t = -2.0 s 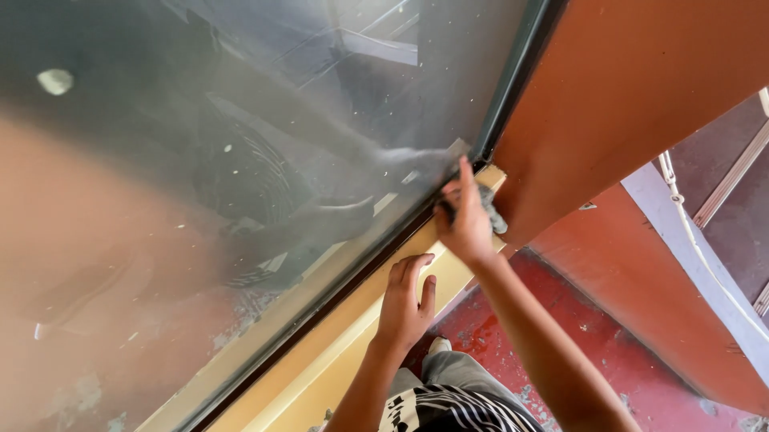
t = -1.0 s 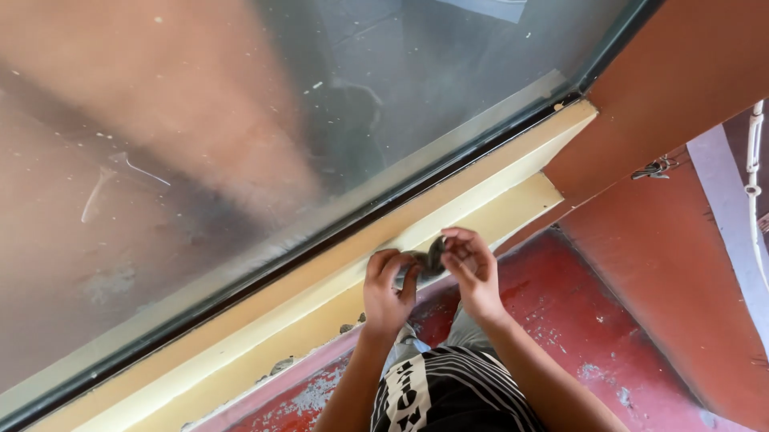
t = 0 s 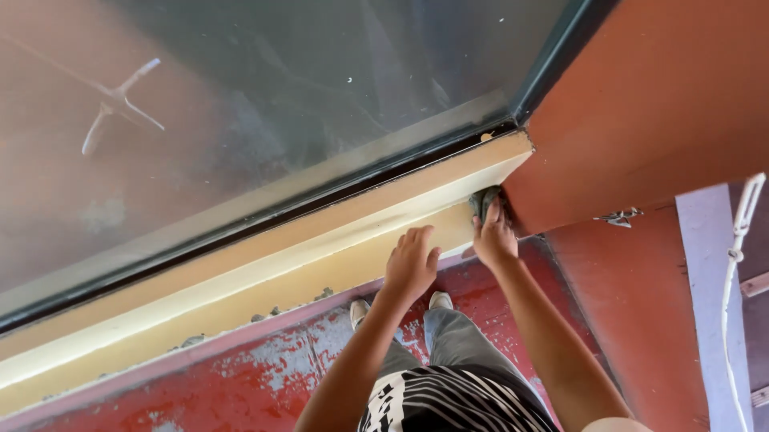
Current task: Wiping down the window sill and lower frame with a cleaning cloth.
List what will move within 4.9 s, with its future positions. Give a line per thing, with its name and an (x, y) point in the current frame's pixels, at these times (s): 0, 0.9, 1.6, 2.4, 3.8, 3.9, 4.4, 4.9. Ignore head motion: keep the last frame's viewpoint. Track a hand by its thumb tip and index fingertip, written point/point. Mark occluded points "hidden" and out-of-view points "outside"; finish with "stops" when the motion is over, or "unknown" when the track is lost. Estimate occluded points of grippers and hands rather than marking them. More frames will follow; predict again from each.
dark grey cleaning cloth: (484, 202) (367, 233) (295, 265) (276, 251) (268, 288) (285, 281) (240, 299) (316, 260)
left hand: (437, 249)/(430, 228) (377, 266)/(358, 256) (311, 298)/(293, 297) (276, 298)/(261, 301) (267, 294)/(260, 302) (272, 292)/(260, 299) (280, 286)/(268, 291) (317, 273)/(302, 279)
right hand: (477, 217)/(500, 197) (374, 258)/(360, 236) (304, 275)/(291, 255) (282, 274)/(270, 245) (292, 287)/(259, 279) (308, 284)/(280, 278) (254, 297)/(226, 297) (342, 269)/(313, 264)

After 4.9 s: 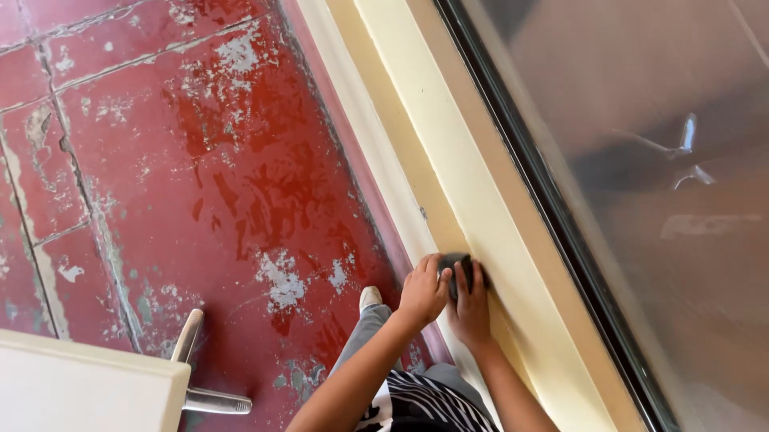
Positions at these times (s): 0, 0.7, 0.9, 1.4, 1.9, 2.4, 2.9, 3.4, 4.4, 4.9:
dark grey cleaning cloth: (457, 268) (479, 278) (478, 293) (438, 212) (462, 288) (448, 260) (493, 345) (465, 336) (476, 323) (473, 325)
left hand: (448, 271)/(440, 254) (450, 304)/(442, 291) (453, 305)/(444, 289) (465, 296)/(453, 268) (457, 274)/(447, 256) (461, 297)/(462, 279) (464, 313)/(468, 302) (474, 317)/(476, 307) (478, 305)/(479, 297) (478, 305)/(480, 298)
right hand: (445, 291)/(454, 265) (474, 301)/(478, 279) (475, 318)/(477, 299) (443, 234)/(443, 212) (462, 319)/(466, 292) (454, 287)/(461, 277) (511, 355)/(508, 343) (488, 348)/(486, 340) (497, 329)/(495, 332) (497, 331)/(493, 335)

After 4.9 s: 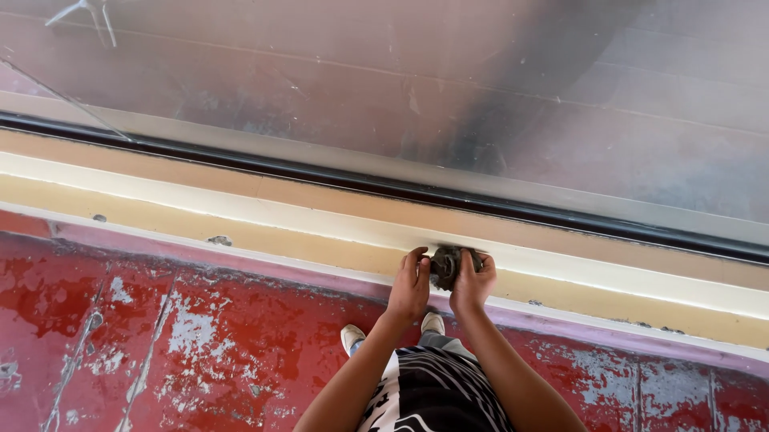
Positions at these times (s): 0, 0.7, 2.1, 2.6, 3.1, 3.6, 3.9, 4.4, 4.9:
dark grey cleaning cloth: (448, 265) (444, 261) (415, 224) (373, 224) (325, 214) (328, 230) (348, 234) (327, 232) (302, 227)
left hand: (425, 258)/(424, 249) (420, 254)/(417, 244) (368, 259)/(366, 252) (355, 262)/(349, 254) (346, 260)/(337, 254) (335, 268)/(328, 262) (337, 263)/(329, 257) (321, 267)/(311, 261) (319, 262)/(312, 257)
right hand: (464, 249)/(468, 254) (462, 247)/(463, 250) (423, 223)/(431, 213) (369, 260)/(352, 223) (326, 253)/(306, 220) (331, 259)/(312, 234) (349, 261)/(337, 235) (332, 253)/(315, 232) (309, 249)/(288, 230)

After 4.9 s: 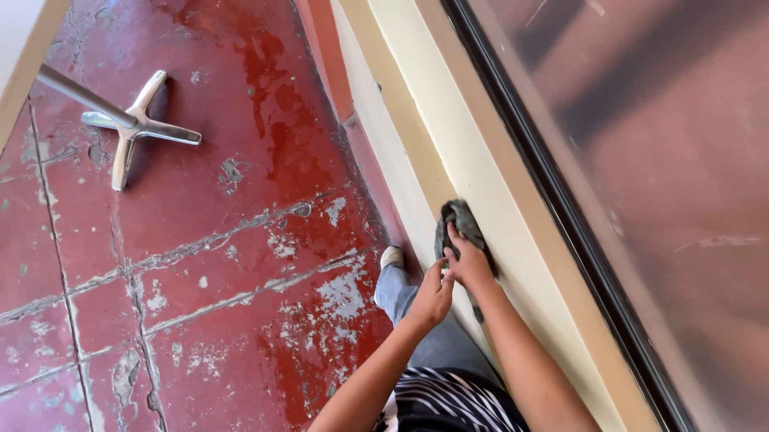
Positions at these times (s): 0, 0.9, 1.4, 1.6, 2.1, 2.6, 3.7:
dark grey cleaning cloth: (461, 232) (472, 282) (438, 229) (452, 243) (420, 156) (425, 193) (257, 236)
left hand: (451, 271)/(443, 258) (456, 272)/(448, 258) (439, 246)/(430, 231) (435, 234)/(427, 221) (409, 214)/(402, 204) (409, 226)/(397, 215) (253, 239)/(244, 236)
right hand: (445, 250)/(451, 221) (465, 310)/(457, 281) (426, 255)/(431, 226) (452, 277)/(442, 244) (426, 176)/(415, 148) (423, 201)/(414, 184) (267, 229)/(269, 233)

